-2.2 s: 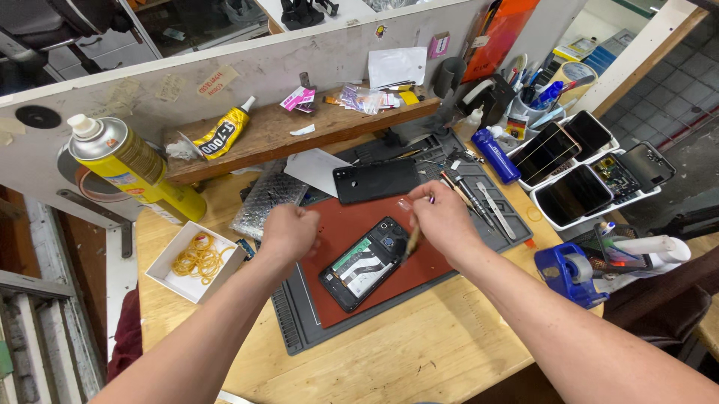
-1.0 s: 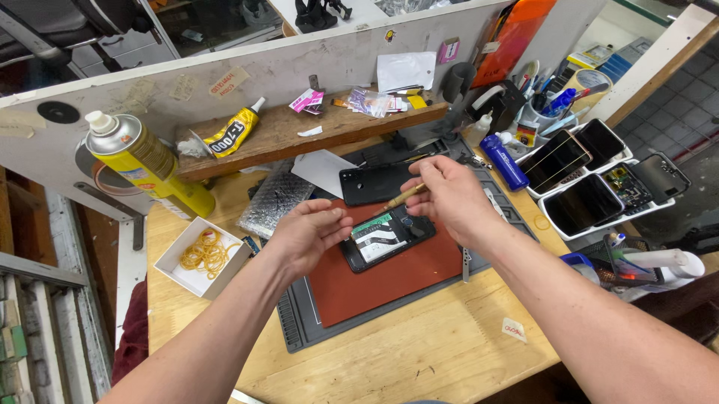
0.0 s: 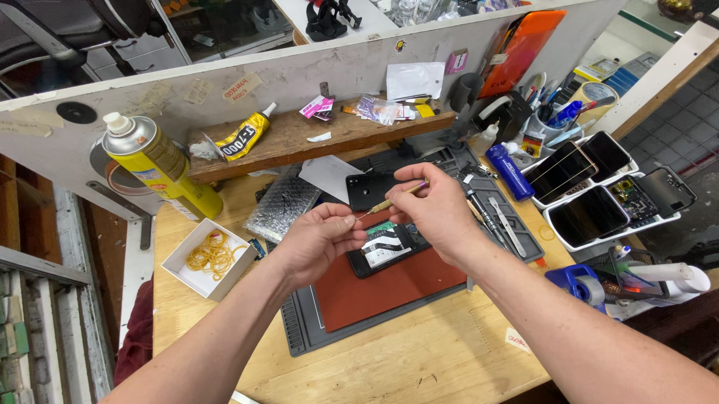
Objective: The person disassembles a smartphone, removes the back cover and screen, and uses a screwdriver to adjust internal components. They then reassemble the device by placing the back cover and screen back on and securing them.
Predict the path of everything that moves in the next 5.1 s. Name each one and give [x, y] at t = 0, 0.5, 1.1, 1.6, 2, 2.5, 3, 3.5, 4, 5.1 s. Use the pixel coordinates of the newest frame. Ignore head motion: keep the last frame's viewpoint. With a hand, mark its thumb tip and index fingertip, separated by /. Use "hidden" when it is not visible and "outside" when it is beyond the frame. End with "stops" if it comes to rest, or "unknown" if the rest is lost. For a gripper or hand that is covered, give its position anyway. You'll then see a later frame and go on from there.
gold precision screwdriver: [393, 200] [370, 212] [364, 221] hidden hidden hidden hidden hidden [385, 218] [405, 200]
left hand: [351, 217]/[351, 213] [331, 251]/[358, 219] [328, 262]/[356, 221] [332, 246]/[326, 217] [366, 272]/[345, 249] [368, 278]/[351, 245] [369, 278]/[349, 238] [369, 277]/[348, 238] [362, 267]/[345, 239] [360, 218]/[353, 212]
right hand: [391, 191]/[394, 177] [369, 216]/[364, 204] [365, 225]/[358, 211] [359, 234]/[363, 221] [358, 234]/[361, 216] [357, 235]/[363, 226] [363, 233]/[357, 217] [355, 232]/[358, 210] [380, 219]/[382, 205] [412, 193]/[414, 180]

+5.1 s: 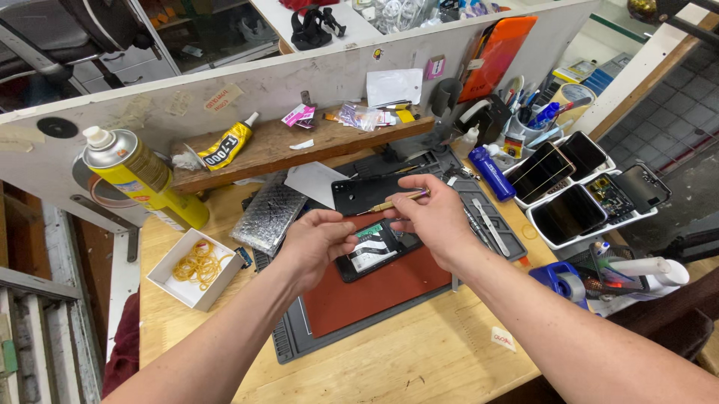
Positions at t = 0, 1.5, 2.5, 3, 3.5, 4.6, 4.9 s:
gold precision screwdriver: [391, 204] [384, 208] [383, 208] [381, 211] [379, 217] [354, 234] [353, 234]
left hand: [348, 223]/[341, 218] [348, 233]/[341, 220] [341, 223]/[341, 217] [335, 227]/[335, 223] [338, 232]/[338, 227] [325, 273]/[345, 245] [324, 272]/[344, 243]
right hand: [397, 197]/[399, 184] [386, 203]/[386, 188] [386, 203]/[387, 188] [386, 203]/[385, 186] [382, 208]/[382, 193] [358, 238]/[346, 224] [358, 240]/[349, 226]

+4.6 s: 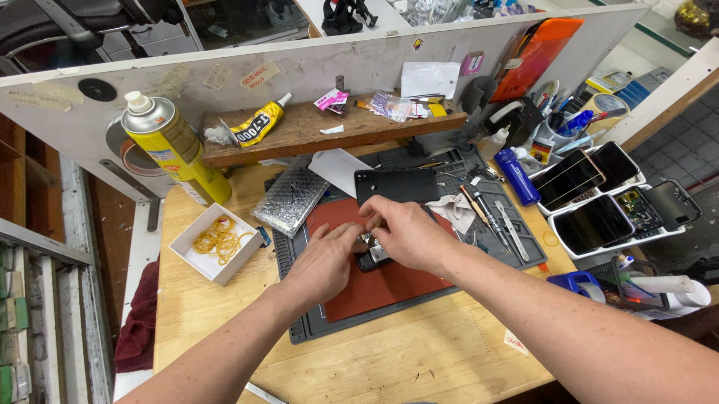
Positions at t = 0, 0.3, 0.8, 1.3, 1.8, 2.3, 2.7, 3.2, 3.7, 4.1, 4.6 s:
gold precision screwdriver: [372, 224] [371, 225] [370, 230] [379, 225] [388, 221] [397, 216] [403, 214] [388, 214] [382, 211] [382, 216] [376, 205]
left hand: [338, 261]/[361, 235] [337, 260]/[360, 234] [359, 267]/[344, 227] [365, 270]/[344, 232] [361, 270]/[340, 233] [336, 226]/[339, 226] [340, 213]/[341, 214] [336, 229]/[339, 220] [340, 226]/[340, 218] [340, 228]/[340, 219] [348, 229]/[347, 217]
right hand: [375, 229]/[365, 214] [375, 231]/[367, 217] [372, 237]/[367, 221] [364, 238]/[358, 228] [359, 238]/[361, 223] [394, 213]/[395, 197] [402, 209]/[406, 194] [387, 208]/[391, 190] [382, 204]/[386, 186] [381, 209]/[386, 191] [372, 206]/[369, 191]

